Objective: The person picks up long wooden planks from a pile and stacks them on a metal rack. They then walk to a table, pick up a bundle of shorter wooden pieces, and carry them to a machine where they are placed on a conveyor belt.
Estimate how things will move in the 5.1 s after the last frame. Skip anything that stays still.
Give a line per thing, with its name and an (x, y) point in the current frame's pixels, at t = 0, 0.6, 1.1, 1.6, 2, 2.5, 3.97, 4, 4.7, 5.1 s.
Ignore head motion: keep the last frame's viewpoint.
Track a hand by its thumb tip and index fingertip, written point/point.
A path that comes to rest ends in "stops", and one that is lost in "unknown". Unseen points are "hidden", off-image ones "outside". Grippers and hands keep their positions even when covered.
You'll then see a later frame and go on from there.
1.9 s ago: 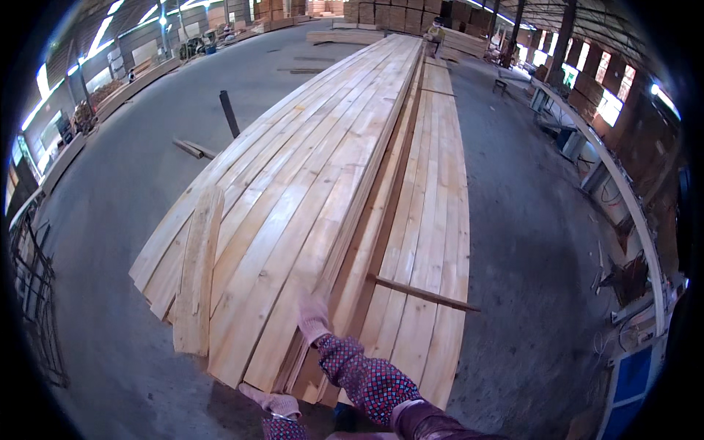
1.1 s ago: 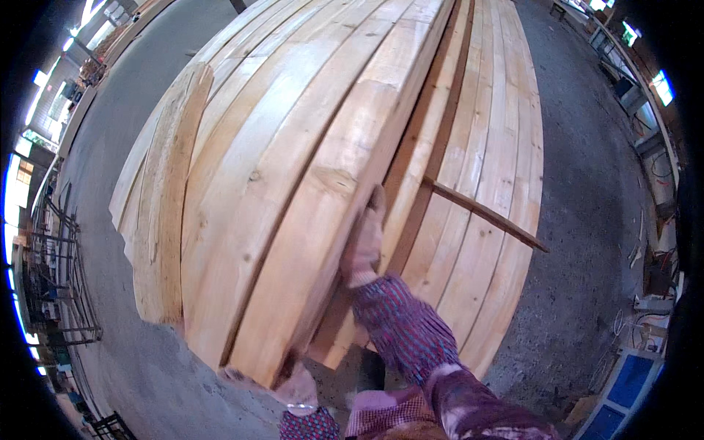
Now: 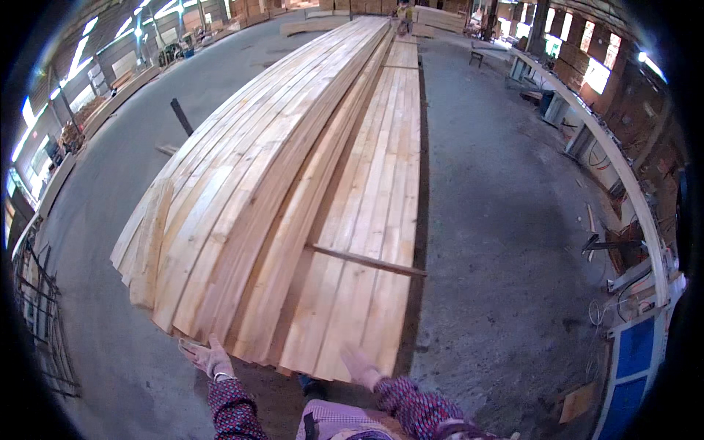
bundle of long wooden planks: (600, 148) (600, 148) (600, 148) (600, 148) (600, 148) (600, 148) (633, 255) (633, 255) (630, 232) (623, 227)
left hand: (212, 339)/(182, 340) (487, 326)/(475, 304) (515, 298)/(505, 285) (555, 289)/(548, 278) (588, 287)/(583, 278) (616, 272)/(615, 267) (635, 287)/(634, 290) (634, 287)/(634, 290) (633, 274)/(634, 274) (631, 278)/(631, 278)
right hand: (342, 355)/(346, 349) (514, 391)/(507, 389) (496, 388)/(493, 389) (526, 376)/(523, 377) (591, 324)/(587, 331) (628, 303)/(627, 310) (639, 309)/(645, 304) (639, 309)/(645, 304) (640, 306)/(640, 304) (637, 295)/(640, 289)

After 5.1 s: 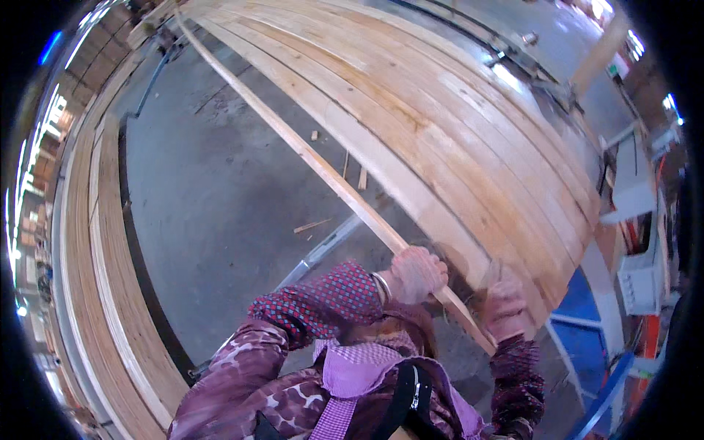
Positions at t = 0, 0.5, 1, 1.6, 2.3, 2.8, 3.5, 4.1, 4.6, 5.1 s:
bundle of long wooden planks: (324, 170) (300, 154) (321, 151) (342, 142) (359, 132) (366, 124) (359, 115) (356, 137) (233, 210) (211, 245)
left hand: (426, 287)/(431, 281) (435, 295)/(447, 280) (449, 286)/(459, 261) (456, 272)/(474, 245) (471, 264)/(488, 228) (477, 260)/(488, 226) (474, 259)/(502, 214) (494, 270)/(489, 251) (400, 333)/(384, 317) (359, 356)/(351, 339)
right hand: (487, 290)/(497, 265) (484, 314)/(479, 302) (501, 266)/(505, 251) (508, 277)/(500, 260) (518, 244)/(522, 233) (531, 225)/(528, 223) (514, 241)/(509, 238) (504, 245)/(491, 252) (431, 309)/(413, 320) (387, 331)/(373, 334)

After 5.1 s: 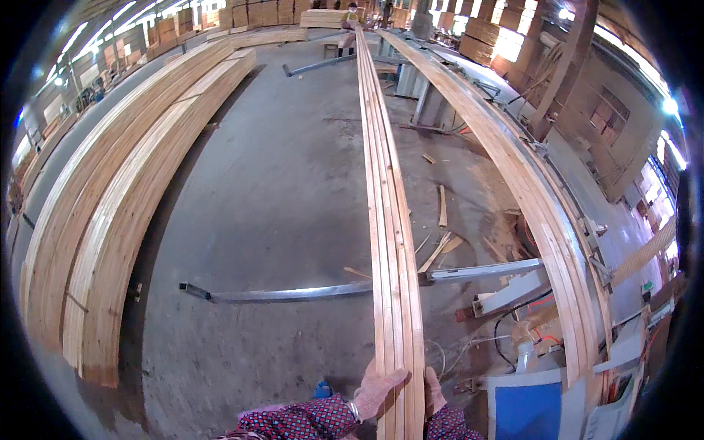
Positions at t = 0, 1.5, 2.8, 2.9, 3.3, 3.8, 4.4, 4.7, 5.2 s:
bundle of long wooden planks: (387, 209) (194, 241) (87, 271) (82, 278) (62, 275) (44, 272) (45, 281) (58, 290) (62, 284)
left hand: (403, 371)/(395, 359) (140, 365)/(166, 374) (70, 349)/(82, 359) (70, 351)/(80, 361) (57, 344)/(63, 351) (39, 329)/(45, 335) unknown
right hand: (427, 367)/(402, 369) (158, 310)/(163, 311) (68, 320)/(73, 322) (68, 324)/(72, 325) (58, 321)/(59, 322) (39, 310)/(41, 310) (51, 310)/(56, 318) (67, 318)/(69, 323) (69, 322)/(70, 323)

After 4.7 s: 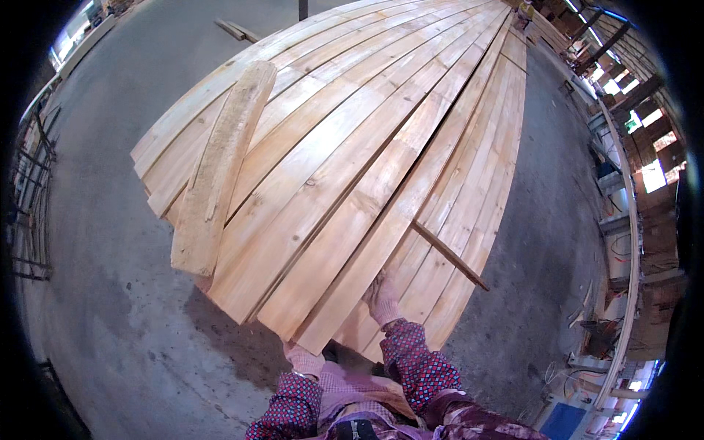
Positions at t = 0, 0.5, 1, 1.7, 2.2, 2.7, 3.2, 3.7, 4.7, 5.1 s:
bundle of long wooden planks: (401, 214) (417, 212) (396, 195) (400, 152) stops
short rough wooden board: (222, 165) (222, 165) (222, 165) (222, 165) (222, 165) (222, 165) (228, 151) (257, 182) (545, 227) (422, 108)
left hand: (307, 341)/(306, 323) (314, 359)/(309, 351) (314, 342)/(301, 330) (330, 355)/(315, 349) (417, 350)/(419, 339) (382, 327)/(346, 312) (207, 238)/(164, 206) (247, 260)/(234, 240) (545, 298)/(531, 282) (434, 179)/(402, 177)
right hand: (389, 268)/(367, 267) (371, 267)/(355, 263) (356, 257)/(352, 250) (440, 356)/(427, 360) (494, 371)/(485, 377) (490, 372)/(485, 377) (464, 377)/(462, 382) (457, 390)/(456, 379) (555, 267)/(543, 247) (534, 258)/(535, 264)

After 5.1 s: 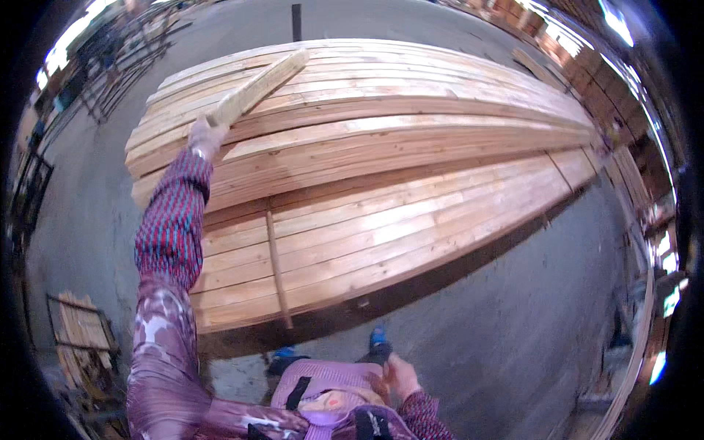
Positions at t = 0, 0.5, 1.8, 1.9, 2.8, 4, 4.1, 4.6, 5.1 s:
left hand: (228, 132)/(210, 120) (280, 378)/(268, 375) (287, 383)/(290, 384) (294, 386)/(297, 389) (301, 394)/(303, 395) (469, 252)/(462, 255) (490, 232)/(485, 233) (510, 258)/(511, 259) (550, 288)/(550, 290)
right hand: (390, 358)/(388, 366) (443, 335)/(448, 333) (383, 253)/(387, 250) (378, 251)/(383, 249) (453, 288)/(455, 291) (544, 240)/(540, 246) (548, 240)/(543, 247) (554, 201)/(551, 202) (553, 199)/(549, 201)

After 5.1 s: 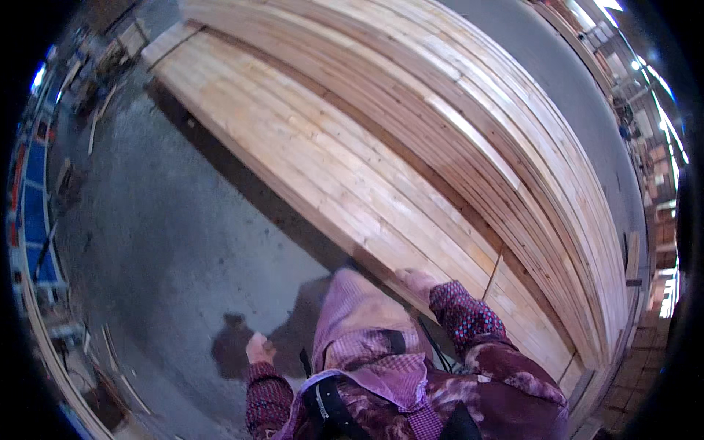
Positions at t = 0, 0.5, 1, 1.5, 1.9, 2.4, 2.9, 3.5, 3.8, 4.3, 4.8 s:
left hand: (262, 338)/(261, 340) (243, 344)/(244, 345) (318, 362)/(326, 361) (270, 336)/(274, 335) (302, 345)/(307, 352) (307, 340)/(307, 347) (319, 345)/(323, 349) (324, 343)/(328, 346) (300, 357)/(303, 358) (277, 338)/(279, 338) (226, 293)/(230, 292)
right hand: (400, 274)/(402, 278) (441, 276)/(448, 277) (446, 247)/(451, 249) (434, 246)/(440, 248) (435, 246)/(440, 243) (446, 236)/(451, 233) (440, 242)/(447, 237) (411, 207)/(421, 203) (381, 212)/(391, 205) (313, 203)/(315, 199) (187, 176)/(194, 175)

